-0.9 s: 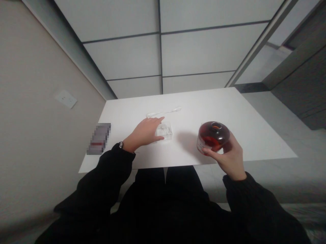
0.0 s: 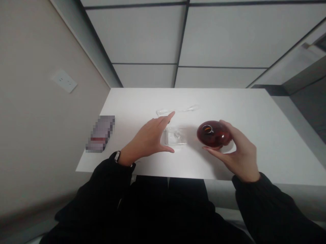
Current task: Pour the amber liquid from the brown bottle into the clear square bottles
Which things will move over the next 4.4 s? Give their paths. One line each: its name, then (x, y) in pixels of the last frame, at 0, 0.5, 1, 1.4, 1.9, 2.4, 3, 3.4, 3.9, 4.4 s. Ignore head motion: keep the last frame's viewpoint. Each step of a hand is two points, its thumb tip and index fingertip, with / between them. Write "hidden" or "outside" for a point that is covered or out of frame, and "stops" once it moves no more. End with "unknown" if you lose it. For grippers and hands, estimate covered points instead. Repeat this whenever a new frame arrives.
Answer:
brown bottle: (214, 135) (210, 130) (239, 137) (215, 134) (200, 129) stops
left hand: (172, 150)/(175, 113) (181, 138)/(178, 127) (181, 147)/(179, 152) (126, 143)/(128, 148) (140, 140)/(137, 148) (143, 141)/(135, 154) (146, 142)/(139, 153) stops
right hand: (203, 145)/(219, 120) (200, 140)/(216, 116) (220, 147)/(250, 120) (206, 143)/(220, 119) (198, 135)/(201, 115) (200, 133)/(200, 115) (202, 134)/(199, 116) (201, 135)/(197, 119) (202, 134)/(197, 119) (204, 131)/(196, 117)

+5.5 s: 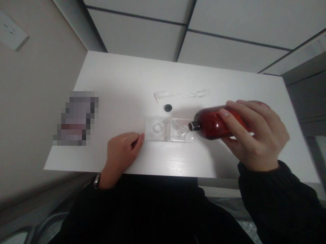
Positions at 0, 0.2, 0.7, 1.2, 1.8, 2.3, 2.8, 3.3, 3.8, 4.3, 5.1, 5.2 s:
brown bottle: (220, 122) (221, 122) (222, 122) (224, 121) (226, 121) (226, 120) (227, 119) (229, 119) (231, 118) (234, 117) (237, 117) (238, 117)
right hand: (219, 123)/(220, 110) (222, 123)/(219, 110) (223, 124)/(222, 110) (221, 122)/(222, 110) (222, 123)/(223, 110) (221, 120)/(222, 109) (220, 121)/(223, 109) (221, 120)/(225, 109) (222, 120)/(226, 110) (224, 119)/(226, 110) stops

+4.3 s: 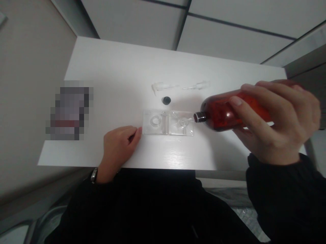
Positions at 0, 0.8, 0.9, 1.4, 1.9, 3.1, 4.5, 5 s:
brown bottle: (237, 108) (241, 108) (241, 108) (243, 106) (242, 106) (238, 106) (221, 113) (239, 144)
left hand: (139, 130)/(129, 143) (139, 130)/(129, 143) (139, 130)/(129, 144) (139, 130)/(129, 144) (139, 130)/(129, 144) (139, 130)/(130, 144) (138, 129)/(129, 143) (136, 130)/(138, 120)
right hand: (226, 111)/(231, 100) (228, 112)/(230, 101) (228, 112)/(229, 102) (228, 111)/(231, 101) (230, 110)/(227, 103) (230, 110)/(220, 104) (210, 122)/(230, 92) (217, 153)/(249, 127)

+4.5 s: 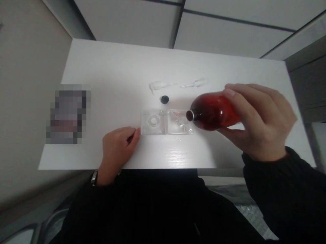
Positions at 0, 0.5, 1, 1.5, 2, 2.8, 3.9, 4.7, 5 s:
brown bottle: (219, 110) (246, 146) (243, 151) (244, 143) (234, 109) (171, 86) (175, 77) (178, 73) (179, 71)
clear square bottle: (153, 122) (153, 122) (153, 122) (160, 125) (152, 121) (152, 124) (157, 124) stops
left hand: (137, 130)/(128, 144) (135, 130)/(137, 121) (156, 130)/(147, 100) (168, 132)/(170, 117) (156, 134)/(149, 104) (158, 137)/(152, 111) (160, 138)/(154, 111) stops
right hand: (209, 120)/(227, 88) (217, 151)/(249, 123) (220, 155)/(243, 126) (221, 149)/(248, 122) (212, 122)/(238, 90) (173, 94)/(155, 85) (173, 92)/(159, 92) (174, 92)/(161, 87) (174, 90)/(160, 83)

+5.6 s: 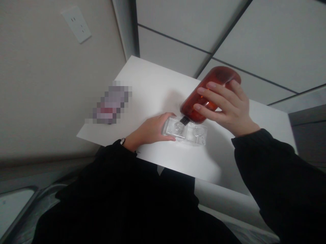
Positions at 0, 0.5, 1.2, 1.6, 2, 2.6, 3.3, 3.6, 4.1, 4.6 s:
brown bottle: (209, 95) (202, 103) (230, 123) stops
clear square bottle: (175, 129) (175, 128) (171, 124) (179, 125) (181, 126) (177, 124) (181, 126) (185, 131) (179, 133) (179, 133)
left hand: (175, 140)/(176, 118) (174, 139)/(176, 117) (173, 135)/(175, 108) (182, 136)/(194, 112) (182, 136)/(198, 112) (179, 137)/(190, 112) (182, 137)/(197, 113) (188, 143)/(201, 118) (177, 110)/(181, 103) (180, 102)/(184, 91)
right hand: (200, 107)/(191, 100) (199, 109)/(192, 100) (216, 127)/(236, 112) (226, 145)/(252, 134) (234, 150)/(246, 144) (238, 153)/(246, 146) (240, 154)/(246, 148) (240, 154)/(243, 148) (223, 135)/(245, 122) (226, 141)/(252, 124)

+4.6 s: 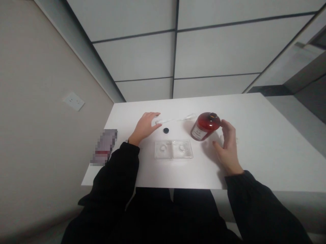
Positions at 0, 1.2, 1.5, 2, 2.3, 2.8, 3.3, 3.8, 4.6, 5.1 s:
brown bottle: (205, 127) (203, 138) (203, 141) stops
black bottle cap: (166, 130) (199, 115) (213, 128) (207, 132) (208, 130) (211, 134) (207, 129) (207, 131) stops
left hand: (160, 124)/(160, 114) (205, 120)/(208, 119) (212, 131)/(218, 127) (210, 135)/(219, 134) (213, 136)/(214, 132) (215, 135)/(226, 136) (215, 134)/(208, 129) (217, 136)/(209, 130) (169, 114)/(172, 107) (159, 123)/(157, 119)
right hand: (212, 142)/(222, 120) (197, 146)/(205, 127) (197, 151)/(202, 129) (197, 151)/(202, 130) (196, 151)/(203, 130) (197, 151)/(203, 129) (197, 151)/(203, 129) (197, 150)/(203, 130) (197, 150)/(202, 131) (198, 147)/(203, 130)

